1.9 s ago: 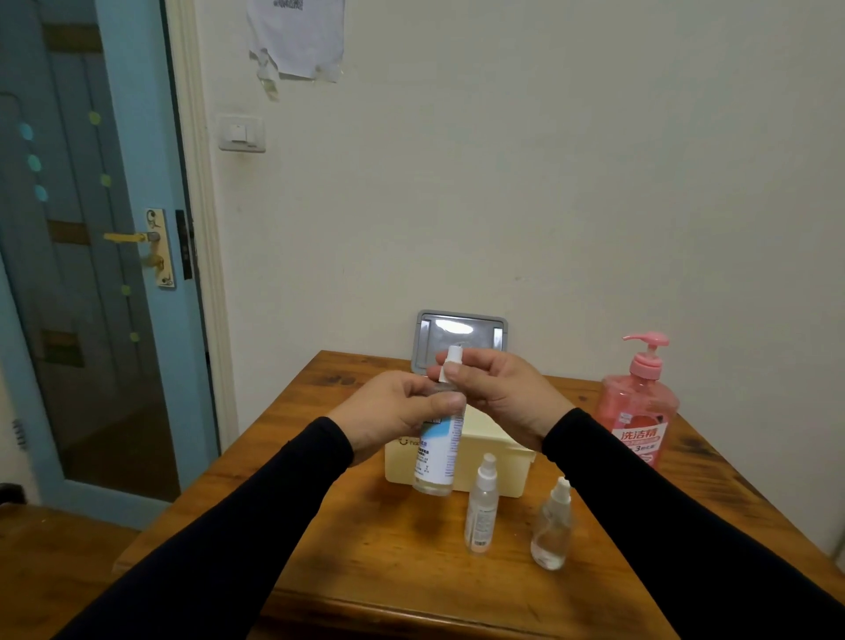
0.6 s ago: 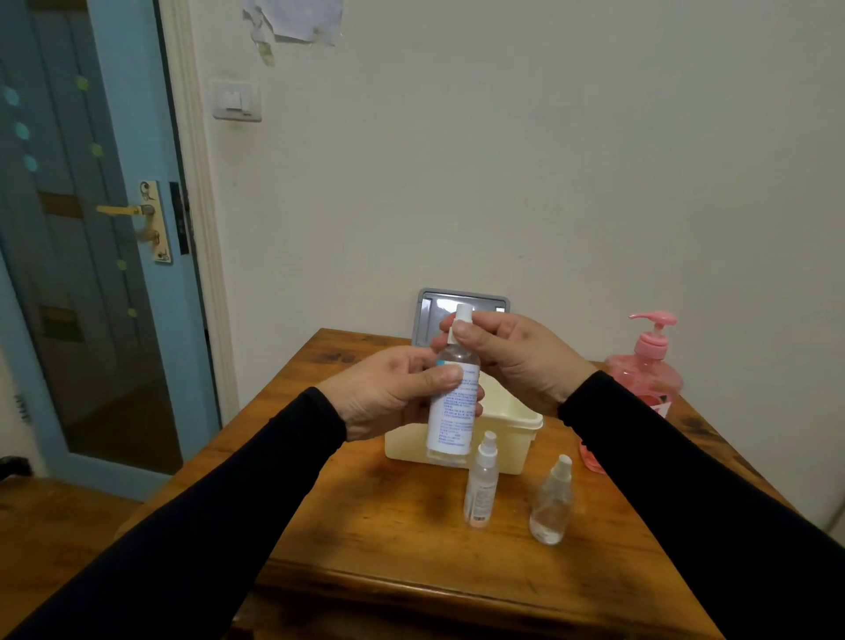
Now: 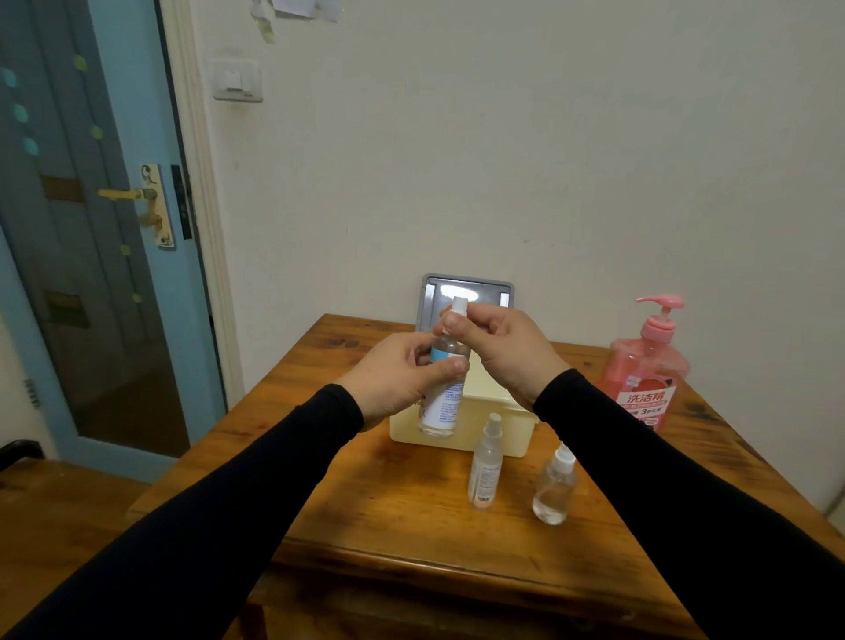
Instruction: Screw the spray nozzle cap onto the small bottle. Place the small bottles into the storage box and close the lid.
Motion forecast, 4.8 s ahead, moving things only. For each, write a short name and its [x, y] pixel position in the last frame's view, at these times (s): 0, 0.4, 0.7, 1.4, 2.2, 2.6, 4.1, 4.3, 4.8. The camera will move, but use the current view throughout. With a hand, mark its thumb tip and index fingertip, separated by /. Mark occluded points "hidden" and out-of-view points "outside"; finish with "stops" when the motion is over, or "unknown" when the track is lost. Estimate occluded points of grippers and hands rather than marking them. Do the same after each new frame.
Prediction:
spray bottle with blue and white label: [446, 379] [453, 358] [478, 325] [499, 363] [508, 391] stops
left hand: [468, 358]/[471, 349] [478, 342]/[465, 319] [497, 310]/[486, 301] [514, 356]/[502, 355] [519, 391]/[511, 393] [520, 395]/[509, 397] [499, 339]/[488, 351] [495, 320]/[484, 331] [494, 371]/[480, 364]
right hand: [446, 312]/[435, 327] [461, 296]/[448, 309] [513, 264]/[499, 266] [543, 304]/[544, 303] [547, 316]/[539, 322] [547, 319]/[540, 327] [557, 319]/[550, 325] [565, 318]/[558, 320] [587, 337]/[579, 331]

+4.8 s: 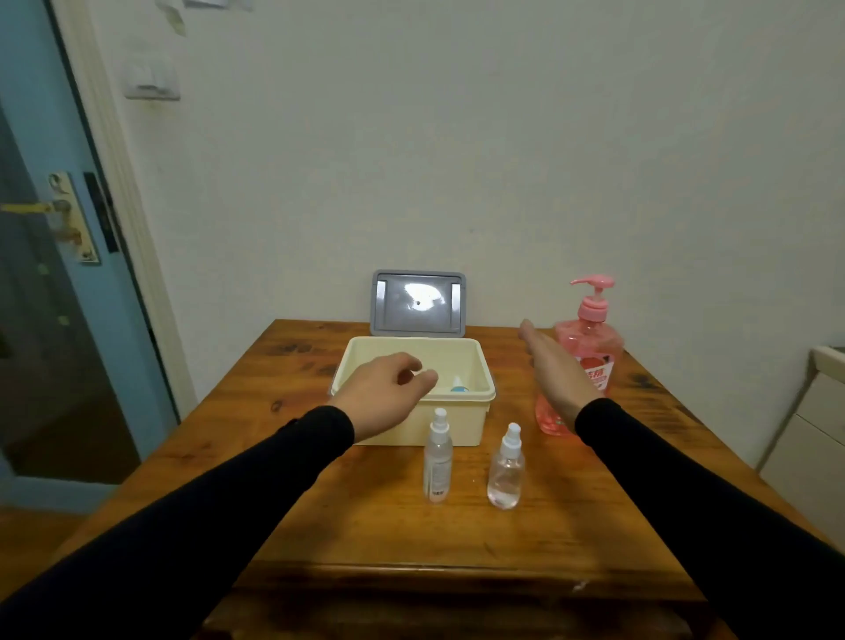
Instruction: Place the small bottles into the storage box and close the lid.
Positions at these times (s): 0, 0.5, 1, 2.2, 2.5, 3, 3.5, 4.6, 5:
slim spray bottle with white label: [438, 461] [438, 462] [433, 433] [440, 391] [440, 398] [440, 406] [439, 407] [440, 393] [440, 387]
left hand: [435, 368]/[424, 360] [459, 464]/[446, 429] [449, 416]/[440, 392] [449, 378]/[443, 376] [447, 386]/[442, 387] [443, 385]/[436, 396] [440, 379]/[429, 385] [480, 374]/[462, 357] [534, 471]/[508, 432]
right hand: [523, 325]/[519, 318] [528, 334]/[520, 330] [520, 332]/[516, 331] [495, 310]/[490, 315] [491, 313]/[487, 318] [493, 314]/[488, 320] [497, 313]/[491, 319] [544, 351]/[536, 352] [553, 364]/[543, 364]

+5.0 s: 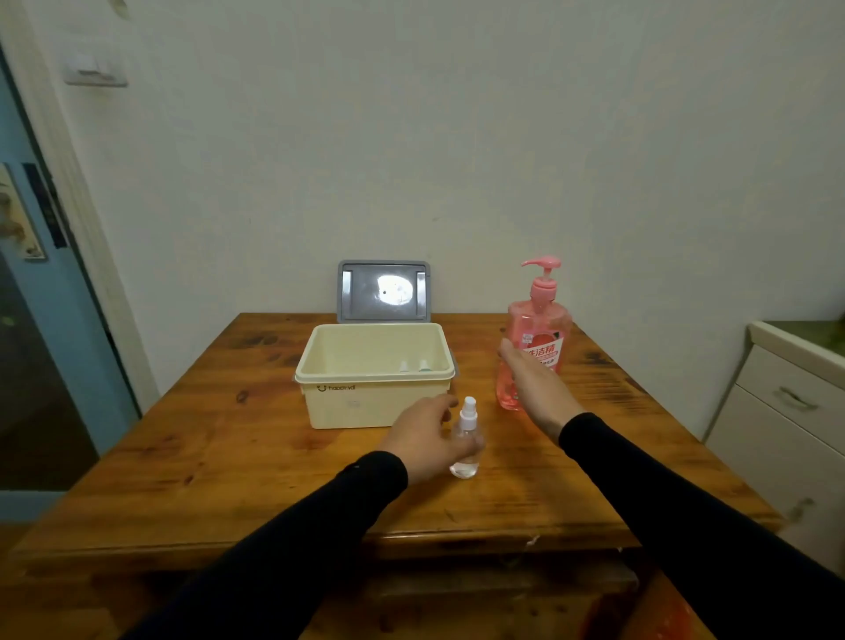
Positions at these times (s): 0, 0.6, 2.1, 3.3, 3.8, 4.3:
round clear spray bottle: [466, 442] [466, 433] [384, 376] [385, 384] stops
left hand: [488, 436]/[466, 403] [482, 431]/[475, 408] [393, 364]/[388, 357] [386, 366]/[382, 372] [388, 347]/[380, 352] [353, 277]/[346, 278]
right hand: [503, 336]/[496, 339] [498, 334]/[491, 338] [450, 302]/[447, 309] [452, 305]/[447, 314] [452, 301]/[447, 309] [437, 277]/[432, 286]

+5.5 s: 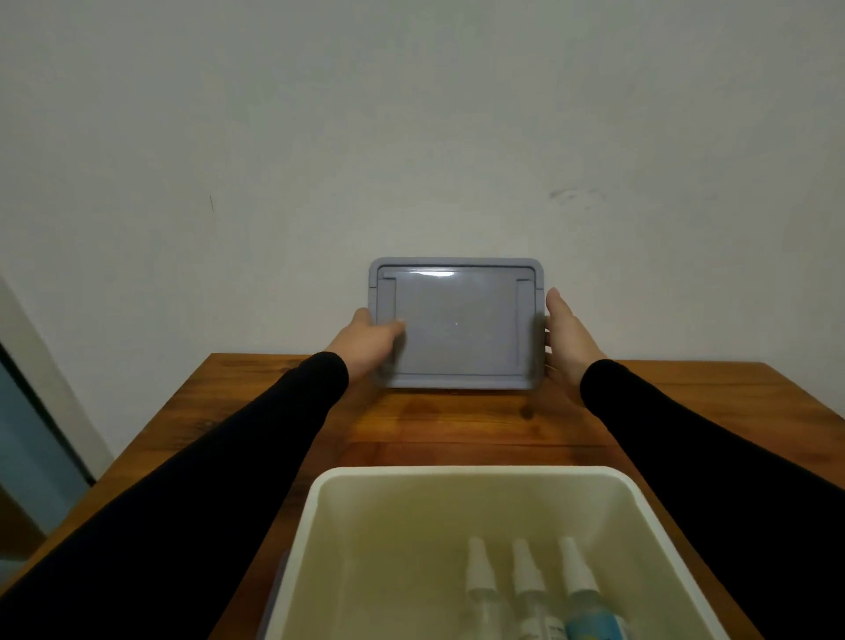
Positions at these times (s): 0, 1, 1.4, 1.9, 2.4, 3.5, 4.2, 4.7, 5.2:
gray plastic box lid: [456, 323] [556, 446] [527, 627] [492, 625] [493, 611] [488, 610] [491, 617] [493, 625] outside
cream plastic storage box: [482, 567] [482, 567] [482, 567] [482, 567] [482, 567] [482, 567] [482, 567] [482, 567] [472, 630]
left hand: [399, 318]/[374, 314] [314, 379]/[354, 363] [311, 584]/[357, 562] [335, 588]/[329, 529] [422, 603]/[361, 466] [354, 591]/[281, 601] [350, 578]/[290, 580] [347, 587]/[298, 619] outside/[351, 595]
right hand: [549, 286]/[515, 305] outside/[736, 419] [818, 599]/[680, 539] [741, 606]/[649, 545] [577, 639]/[602, 487] [641, 637]/[667, 617] [630, 614]/[664, 620] [644, 602]/[677, 578] outside/[686, 617]

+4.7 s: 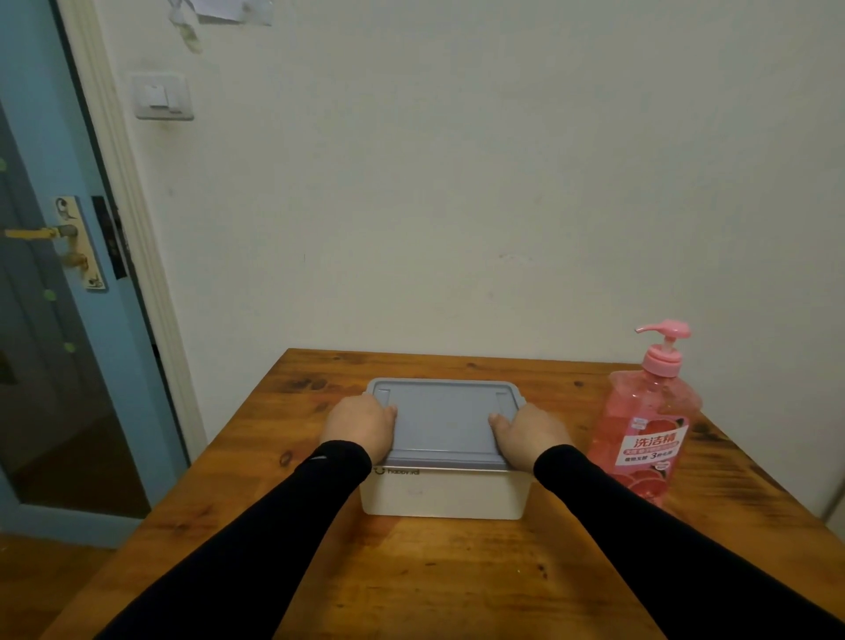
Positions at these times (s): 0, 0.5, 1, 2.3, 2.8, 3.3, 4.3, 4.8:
gray plastic box lid: [444, 422] [446, 421] [444, 410] [442, 333] stops
cream plastic storage box: [444, 492] [444, 486] [446, 474] [442, 373] [441, 367] stops
left hand: [391, 397]/[370, 419] [430, 446]/[392, 399] [426, 456]/[400, 397] [430, 360]/[412, 328] [431, 355]/[414, 324] [424, 335]/[406, 313] [460, 368]/[433, 337] [455, 386]/[430, 352]
right hand: [497, 408]/[522, 416] [477, 465]/[507, 406] [474, 457]/[495, 396] [460, 359]/[477, 328] [459, 354]/[475, 324] [460, 348]/[481, 318] [571, 391]/[588, 376] [609, 391]/[691, 366]

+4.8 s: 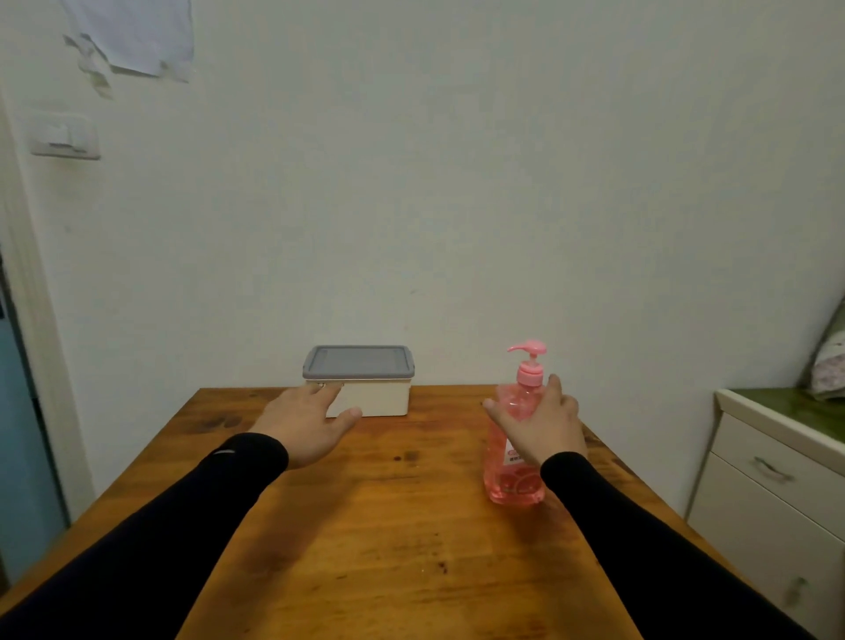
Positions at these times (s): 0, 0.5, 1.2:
pink dish soap pump bottle: [518, 437] [516, 434] [458, 364]
left hand: [360, 404]/[340, 377] [364, 401]/[342, 377] [356, 360]/[341, 348]
right hand: [488, 400]/[550, 376] [494, 403]/[527, 385] [436, 339]/[464, 330]

